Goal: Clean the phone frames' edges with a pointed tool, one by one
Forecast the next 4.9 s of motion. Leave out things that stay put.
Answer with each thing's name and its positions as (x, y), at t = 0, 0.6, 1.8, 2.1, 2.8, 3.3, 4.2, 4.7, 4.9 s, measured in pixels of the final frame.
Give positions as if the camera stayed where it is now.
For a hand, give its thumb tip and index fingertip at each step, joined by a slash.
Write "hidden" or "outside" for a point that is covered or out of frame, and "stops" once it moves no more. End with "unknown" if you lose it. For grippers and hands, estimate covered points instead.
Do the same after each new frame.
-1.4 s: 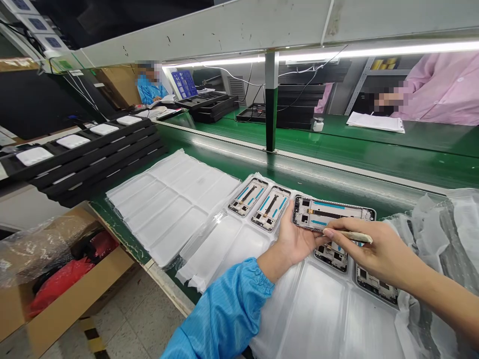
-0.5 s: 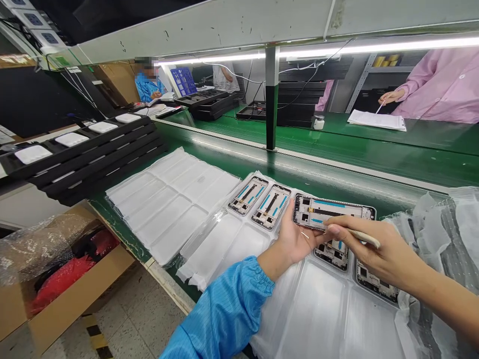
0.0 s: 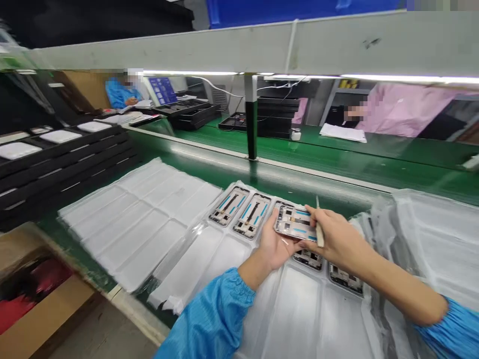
pointed tool with cream handle: (319, 225) outside hidden hidden (335, 217) (336, 217) (367, 207) hidden hidden
phone frame with blue strips: (301, 223) (474, 309) outside outside hidden hidden hidden hidden hidden
phone frame with blue strips: (347, 273) (347, 273) (347, 273) (347, 273) (347, 273) (355, 263) (382, 259) (317, 215) (309, 218)
left hand: (277, 207)/(300, 211) (277, 209)/(296, 214) (278, 210)/(297, 216) (278, 210)/(297, 216) (277, 209)/(298, 219) (276, 210)/(297, 219) (275, 210)/(297, 220) (290, 229)/(294, 214) (284, 213)/(294, 210)
right hand: (304, 240)/(308, 227) outside unknown

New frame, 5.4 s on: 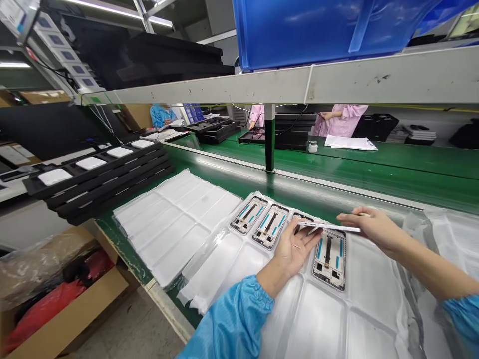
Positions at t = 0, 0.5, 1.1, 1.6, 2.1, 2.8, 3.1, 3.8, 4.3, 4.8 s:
pointed tool with cream handle: hidden (317, 253) (315, 256) (334, 237) (330, 239) (328, 240) (328, 242) (335, 238) (336, 230) (332, 233)
phone frame with blue strips: (329, 227) (322, 216) (324, 218) (305, 224) (304, 226) (304, 226) (305, 227) (306, 228) (309, 229) (310, 229)
left hand: (296, 215)/(306, 219) (298, 218)/(314, 223) (301, 219)/(317, 227) (304, 220)/(298, 224) (307, 222)/(297, 225) (309, 224)/(298, 223) (309, 224)/(299, 224) (305, 221)/(303, 226) (304, 220)/(303, 224) (288, 213)/(308, 217)
right hand: (338, 213)/(353, 216) (319, 255)/(315, 265) (320, 258)/(316, 270) (324, 234)/(329, 245) (331, 235)/(327, 249) (338, 239)/(327, 254) (335, 238)/(326, 253) (321, 233)/(330, 245) (314, 230)/(331, 233) (307, 235)/(329, 238)

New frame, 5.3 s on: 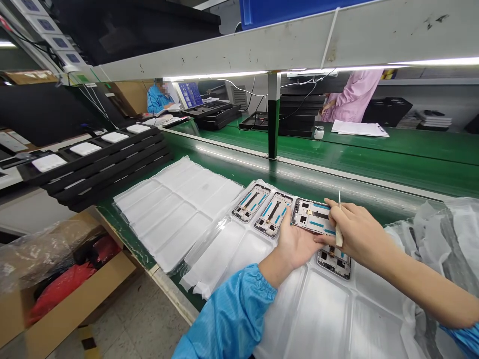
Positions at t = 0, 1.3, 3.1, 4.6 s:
pointed tool with cream handle: (339, 223) (329, 235) hidden hidden
right hand: (318, 229)/(332, 229) (321, 235)/(314, 238) unknown

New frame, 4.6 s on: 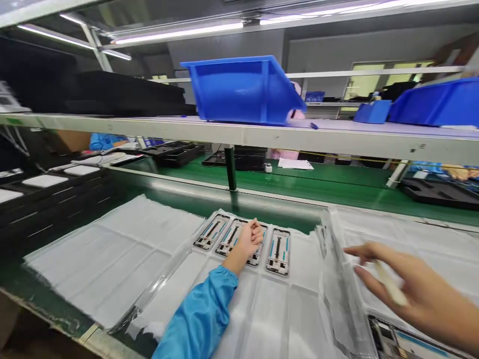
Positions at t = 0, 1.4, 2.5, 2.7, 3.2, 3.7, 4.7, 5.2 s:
pointed tool with cream handle: (386, 279) (278, 226) (280, 219) (283, 219) hidden hidden (261, 244) (269, 231)
phone frame with blue strips: (278, 250) (278, 250) (277, 251) (278, 248) (272, 222) (272, 222) (266, 217) (268, 219)
left hand: (259, 219)/(254, 226) (260, 222)/(257, 230) (259, 224)/(257, 229) (258, 223)/(257, 229) (258, 230)/(260, 215) (253, 217)/(257, 219) (247, 215)/(264, 223) (248, 216)/(260, 225)
right hand: (334, 264)/(333, 261) (281, 234)/(275, 229) (276, 226)/(275, 221) (271, 226)/(279, 222) (280, 216)/(286, 212) (281, 216)/(285, 213) (259, 241)/(261, 250) (259, 229)/(266, 232)

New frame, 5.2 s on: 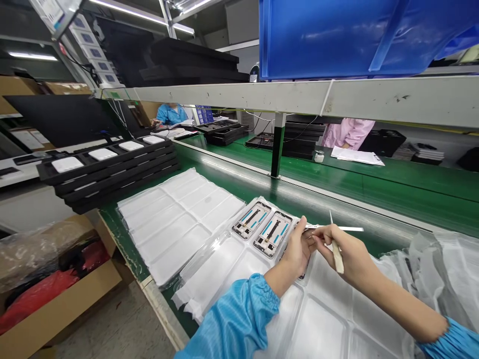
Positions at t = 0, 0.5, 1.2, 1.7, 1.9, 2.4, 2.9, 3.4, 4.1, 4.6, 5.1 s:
pointed tool with cream handle: (336, 247) (338, 245) (336, 244) (334, 244) (333, 244) (332, 244) (336, 239) stops
phone frame with blue strips: (333, 228) (328, 231) (315, 231) (315, 233) (315, 234) (314, 233) (317, 234) stops
left hand: (303, 217)/(315, 230) (305, 218)/(307, 226) (307, 218)/(306, 226) (311, 221)/(308, 227) (312, 221)/(308, 227) (310, 221)/(310, 228) (307, 219)/(312, 229) (309, 220)/(311, 228) stops

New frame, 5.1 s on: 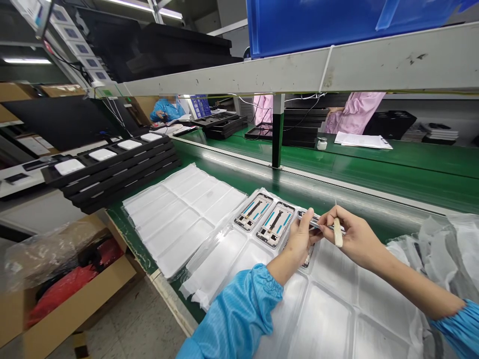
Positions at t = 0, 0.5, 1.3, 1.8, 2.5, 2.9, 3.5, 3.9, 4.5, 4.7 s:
pointed tool with cream handle: (338, 225) (336, 226) (335, 227) (335, 225) (335, 227) (334, 227) (340, 223) (338, 225) (333, 226) (324, 226)
left hand: (313, 209)/(312, 218) (314, 211)/(312, 217) (312, 209)/(311, 217) (313, 209)/(312, 219) (315, 211)/(313, 218) (314, 210)/(313, 218) (306, 206)/(309, 211) (287, 199)/(310, 203) (290, 203)/(310, 205) (286, 202)/(313, 206)
right hand: (316, 227)/(330, 228) (315, 227)/(331, 229) (317, 226)/(330, 229) (317, 226)/(329, 230) (319, 227)/(330, 229) (318, 227)/(329, 231) (318, 224)/(335, 226) (315, 229)/(333, 226) (329, 224)/(315, 210) (321, 229)/(310, 226)

